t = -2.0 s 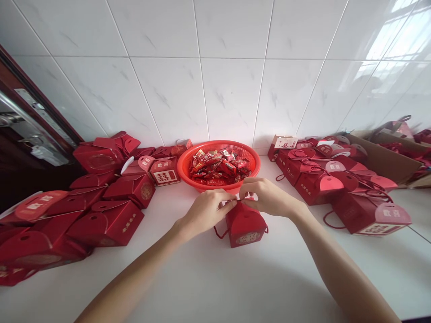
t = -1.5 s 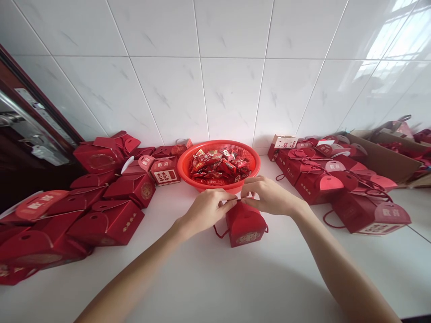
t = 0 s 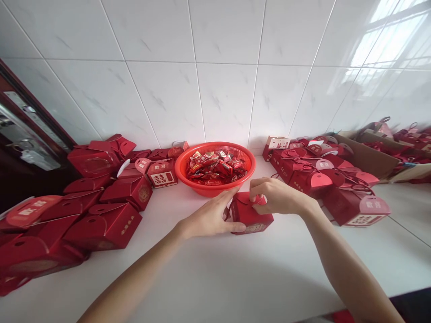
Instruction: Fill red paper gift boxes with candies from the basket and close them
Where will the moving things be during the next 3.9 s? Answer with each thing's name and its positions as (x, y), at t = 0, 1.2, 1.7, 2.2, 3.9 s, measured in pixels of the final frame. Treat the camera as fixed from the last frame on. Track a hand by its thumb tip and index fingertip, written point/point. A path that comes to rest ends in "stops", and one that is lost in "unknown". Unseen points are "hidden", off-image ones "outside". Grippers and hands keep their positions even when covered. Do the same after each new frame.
red paper gift box: (251, 214) (260, 216) (383, 248) (411, 215) hidden
left hand: (248, 229)/(248, 191) (262, 241)/(251, 199) (262, 260)/(265, 224) (261, 263)/(270, 235) (175, 181)/(179, 178)
right hand: (261, 203)/(259, 208) (250, 225)/(258, 201) (396, 248)/(396, 220) (403, 202)/(418, 198) outside

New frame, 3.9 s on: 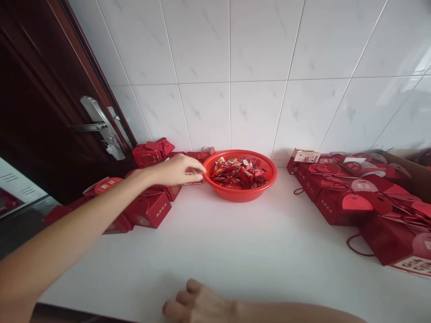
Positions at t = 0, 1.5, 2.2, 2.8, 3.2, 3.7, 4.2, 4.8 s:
red paper gift box: (146, 155) (159, 136) (252, 191) (250, 213) (246, 222) (243, 228) (241, 230) (239, 228)
left hand: (202, 179)/(205, 176) (159, 123)/(154, 124) (245, 219)/(252, 226) (244, 229)/(246, 238) (240, 207)/(254, 207) (231, 214)/(235, 209) (235, 218)/(242, 207) (224, 240)/(234, 212)
right hand: outside (169, 312)/(170, 292) (259, 201)/(254, 173) (266, 213)/(250, 208) (262, 211)/(247, 201) (252, 211)/(246, 207) (239, 216)/(241, 211) (260, 252)/(240, 198)

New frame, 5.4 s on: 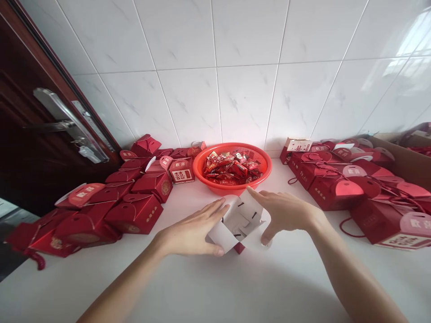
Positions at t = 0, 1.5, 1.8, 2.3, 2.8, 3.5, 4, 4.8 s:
handful of wrapped candies: hidden hidden hidden (230, 151) (258, 159) (250, 163) (264, 159) (265, 162)
left hand: (220, 252)/(231, 203) (230, 209)/(233, 198) (222, 183)/(223, 178) (236, 155)/(235, 158) (255, 167)/(256, 162) (244, 158)/(243, 157) (232, 160)/(234, 159) (233, 152)/(230, 153)
right hand: (260, 244)/(245, 190) (253, 219)/(243, 195) (252, 215)/(240, 197) (256, 182)/(249, 176) (253, 162)/(254, 163) (251, 167)/(253, 161) (256, 161)/(260, 160) (257, 161)/(259, 162)

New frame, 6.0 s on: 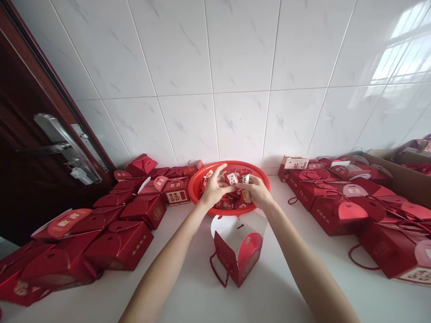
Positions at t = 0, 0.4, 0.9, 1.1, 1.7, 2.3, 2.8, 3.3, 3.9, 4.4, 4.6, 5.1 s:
small red wrapped candy: hidden hidden hidden hidden hidden hidden hidden hidden hidden (229, 176) (232, 175) (238, 179)
left hand: (237, 188)/(228, 164) (237, 187)/(233, 170) (223, 194)/(225, 188) (227, 192)/(227, 189) (220, 182)/(224, 177) (218, 173)/(219, 168) (236, 172)/(240, 166) (212, 194)/(218, 192) (224, 188)/(224, 188) (232, 179)/(232, 172) (234, 176)/(234, 170) (238, 180)/(236, 175)
right hand: (234, 183)/(239, 181) (235, 180)/(243, 181) (242, 175)/(244, 174) (243, 174)/(244, 174) (244, 173)/(245, 173) (243, 172)/(242, 172) (241, 175)/(244, 174) (241, 179)/(244, 176) stops

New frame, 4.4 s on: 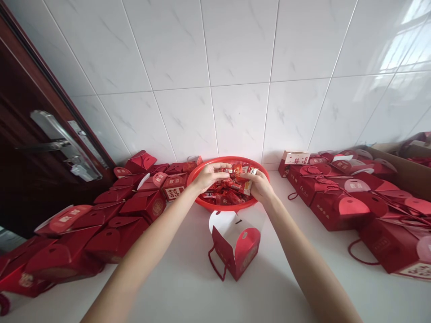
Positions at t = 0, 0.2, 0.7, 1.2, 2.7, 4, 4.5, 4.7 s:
handful of wrapped candies: (248, 179) (248, 179) (248, 179) (248, 179) (244, 170) stops
small red wrapped candy: (228, 171) (230, 171) (236, 175) (235, 175) (224, 181) (223, 179) (225, 182) (227, 184)
left hand: (230, 174)/(231, 167) (232, 171)/(233, 166) (237, 175)/(234, 170) (235, 179)/(233, 173) (223, 178)/(219, 176) (219, 175)/(218, 178) (222, 178)/(222, 176) (224, 178)/(224, 180)
right hand: (239, 174)/(243, 171) (240, 173)/(243, 170) (238, 174)/(241, 170) (237, 176)/(241, 172) (224, 177)/(233, 171) (228, 178)/(237, 160) (228, 181)/(236, 163) (226, 182)/(235, 165)

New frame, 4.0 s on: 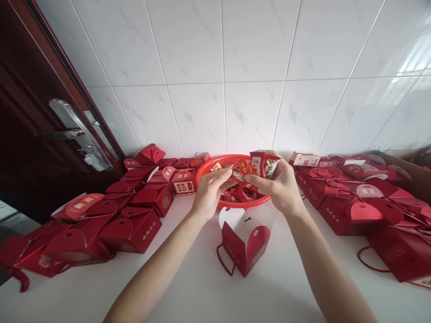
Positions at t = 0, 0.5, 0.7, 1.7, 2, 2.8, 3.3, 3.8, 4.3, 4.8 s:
handful of wrapped candies: (263, 167) (262, 168) (262, 168) (262, 171) (268, 171) (266, 174) (262, 182) (269, 178) (269, 176) (272, 175)
small red wrapped candy: (238, 176) (240, 179) (242, 181) (243, 184) (241, 213) hidden hidden hidden hidden hidden
small orange wrapped candy: (244, 168) (243, 169) (244, 170) (246, 173) (254, 177) (245, 209) hidden hidden hidden hidden
white and red wrapped candy: (256, 164) (256, 165) (254, 166) (256, 170) (263, 168) (256, 173) (245, 179) stops
left hand: (235, 171)/(232, 174) (237, 175)/(236, 172) (239, 175)/(238, 177) (239, 177)/(239, 175) (241, 203)/(245, 198) (244, 203)/(245, 200) (245, 181)/(244, 181) (239, 178)/(242, 179) stops
right hand: (244, 174)/(252, 157) (245, 178)/(252, 161) (243, 179)/(251, 162) (247, 185)/(250, 169) (255, 184)/(256, 170) (250, 180)/(252, 176) (243, 187)/(247, 188) (248, 184)/(257, 183) (252, 184)/(255, 177) (253, 185)/(256, 174)

